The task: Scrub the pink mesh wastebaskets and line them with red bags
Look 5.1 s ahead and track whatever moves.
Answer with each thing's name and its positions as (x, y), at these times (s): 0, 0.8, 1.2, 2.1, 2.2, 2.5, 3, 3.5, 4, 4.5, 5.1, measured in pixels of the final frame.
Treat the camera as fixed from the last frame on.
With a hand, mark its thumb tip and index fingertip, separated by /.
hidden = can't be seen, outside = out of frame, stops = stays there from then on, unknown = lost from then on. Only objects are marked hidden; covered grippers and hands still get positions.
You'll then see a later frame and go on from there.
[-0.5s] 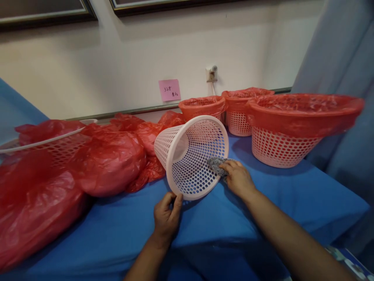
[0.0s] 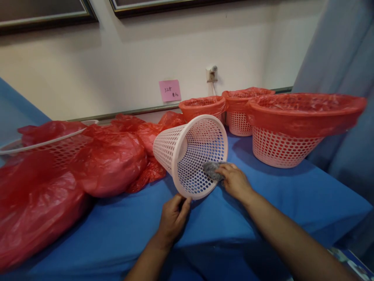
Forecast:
grey scrubbing cloth: (213, 171) (219, 163) (204, 184) (205, 181) (210, 173) (208, 179) (214, 170) (211, 173) (206, 178) (214, 165) (210, 163)
left hand: (189, 198)/(190, 204) (178, 194)/(180, 200) (194, 195)/(193, 200) (189, 195)/(189, 202) (184, 195)/(184, 201) (194, 197)/(194, 201) (183, 194)/(183, 198) (182, 196)/(183, 203) (193, 199)/(193, 205) (181, 195)/(182, 206) (186, 193)/(187, 200)
right hand: (228, 179)/(214, 172) (229, 174)/(217, 168) (221, 192)/(202, 189) (223, 187)/(206, 183) (225, 182)/(210, 175) (222, 189)/(207, 181) (226, 179)/(213, 171) (222, 179)/(212, 174) (221, 185)/(208, 180) (223, 172)/(213, 167) (218, 170)/(211, 169)

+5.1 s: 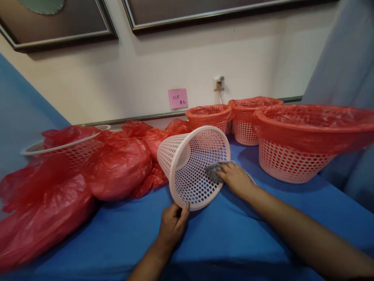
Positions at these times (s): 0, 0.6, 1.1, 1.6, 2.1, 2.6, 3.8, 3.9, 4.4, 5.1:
pale pink mesh wastebasket: (195, 165) (197, 158) (198, 157) (196, 157) (194, 159) (197, 160) (200, 155) (199, 156) (200, 156) (202, 153)
grey scrubbing cloth: (215, 173) (207, 190) (207, 186) (214, 177) (206, 183) (207, 185) (213, 178) (208, 183) (221, 170) (219, 173)
left hand: (188, 203)/(189, 210) (202, 201)/(206, 201) (200, 196)/(202, 199) (187, 192)/(187, 199) (189, 197)/(193, 201) (196, 198)/(197, 206) (190, 187)/(190, 192) (196, 192)/(198, 193) (187, 186)/(190, 189) (193, 191)/(194, 195)
right hand: (222, 181)/(215, 179) (226, 198)/(207, 192) (221, 195)/(207, 188) (225, 182)/(215, 177) (221, 189)/(208, 184) (220, 197)/(206, 189) (225, 187)/(213, 180) (222, 194)/(207, 185) (231, 178)/(221, 173) (231, 182)/(219, 174)

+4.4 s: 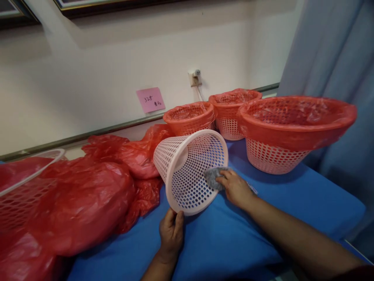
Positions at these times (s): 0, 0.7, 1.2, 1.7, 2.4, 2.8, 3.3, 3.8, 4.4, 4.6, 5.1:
grey scrubbing cloth: (215, 178) (214, 182) (219, 170) (207, 191) (213, 183) (210, 188) (222, 167) (210, 192) (208, 195) (219, 174) (211, 190)
left hand: (183, 211)/(186, 210) (191, 213)/(192, 216) (182, 211)/(185, 211) (195, 212)/(197, 218) (191, 212)/(192, 218) (201, 214)/(201, 218) (185, 210)/(188, 214) (197, 212)/(198, 222) (202, 215)/(203, 222) (190, 212)/(194, 215) (203, 214)/(205, 214)
right hand: (226, 185)/(215, 180) (227, 188)/(214, 183) (230, 179)/(219, 174) (224, 196)/(209, 191) (225, 187)/(213, 184) (224, 196)/(211, 191) (233, 176)/(222, 170) (227, 196)/(212, 190) (226, 201)/(209, 197) (232, 182)/(219, 175) (225, 196)/(211, 192)

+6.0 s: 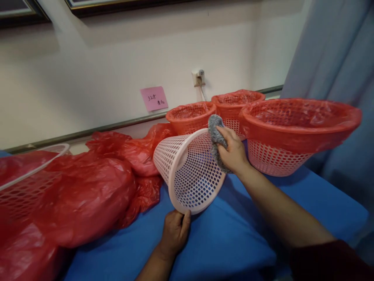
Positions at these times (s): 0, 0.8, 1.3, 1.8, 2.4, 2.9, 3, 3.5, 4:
grey scrubbing cloth: (217, 137) (196, 132) (211, 191) (170, 187) (190, 137) (217, 190) (208, 210) (175, 155) (226, 167)
right hand: (220, 145)/(215, 128) (207, 149)/(194, 137) (220, 204)/(215, 199) (185, 199)/(166, 191) (200, 154)/(189, 143) (221, 198)/(218, 190) (213, 215)/(208, 205) (188, 167)/(172, 156) (227, 159)/(225, 149)

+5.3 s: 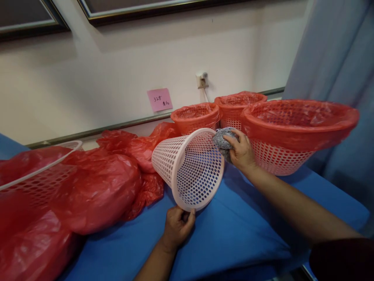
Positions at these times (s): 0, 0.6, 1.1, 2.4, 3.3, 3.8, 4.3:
pale pink mesh wastebasket: (189, 167) (188, 167) (188, 167) (190, 166) (191, 166) (192, 166) (179, 157)
grey scrubbing cloth: (224, 141) (204, 197) (219, 157) (191, 192) (190, 194) (234, 172) (235, 176)
left hand: (193, 210)/(189, 219) (193, 211)/(194, 216) (189, 211)/(189, 220) (190, 210)/(191, 218) (187, 210)/(189, 215) (184, 205)/(187, 211) (143, 181)/(145, 200)
right hand: (232, 148)/(223, 138) (221, 207)/(207, 199) (225, 159)/(220, 156) (205, 197)/(195, 194) (201, 204)/(190, 199) (241, 175)/(237, 173) (238, 177)/(235, 173)

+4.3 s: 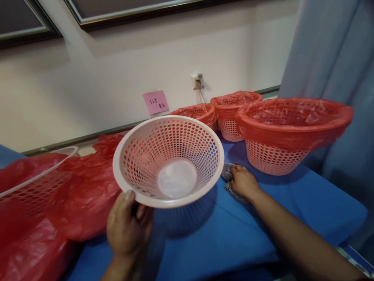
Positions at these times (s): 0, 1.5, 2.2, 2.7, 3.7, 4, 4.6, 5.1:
pale pink mesh wastebasket: (171, 162) (207, 163) stops
grey scrubbing cloth: (231, 178) (219, 249) (158, 194) (159, 200) (159, 200) (159, 200) (159, 200) hidden
empty red plastic bag: (146, 195) (146, 195) (147, 200) (147, 199) (151, 210) (166, 225) (157, 228) (149, 247)
left hand: (135, 189)/(137, 207) (183, 208)/(184, 213) (152, 213)/(151, 202) (150, 211)/(152, 211) (136, 211)/(129, 202) (138, 212)/(135, 202) (130, 226)/(127, 230) unknown
right hand: (236, 179)/(232, 175) (232, 237)/(221, 228) (170, 195)/(164, 187) (165, 217)/(154, 213) (173, 207)/(169, 215) (199, 244)/(208, 247) (205, 232)/(190, 221) (177, 229)/(177, 195)

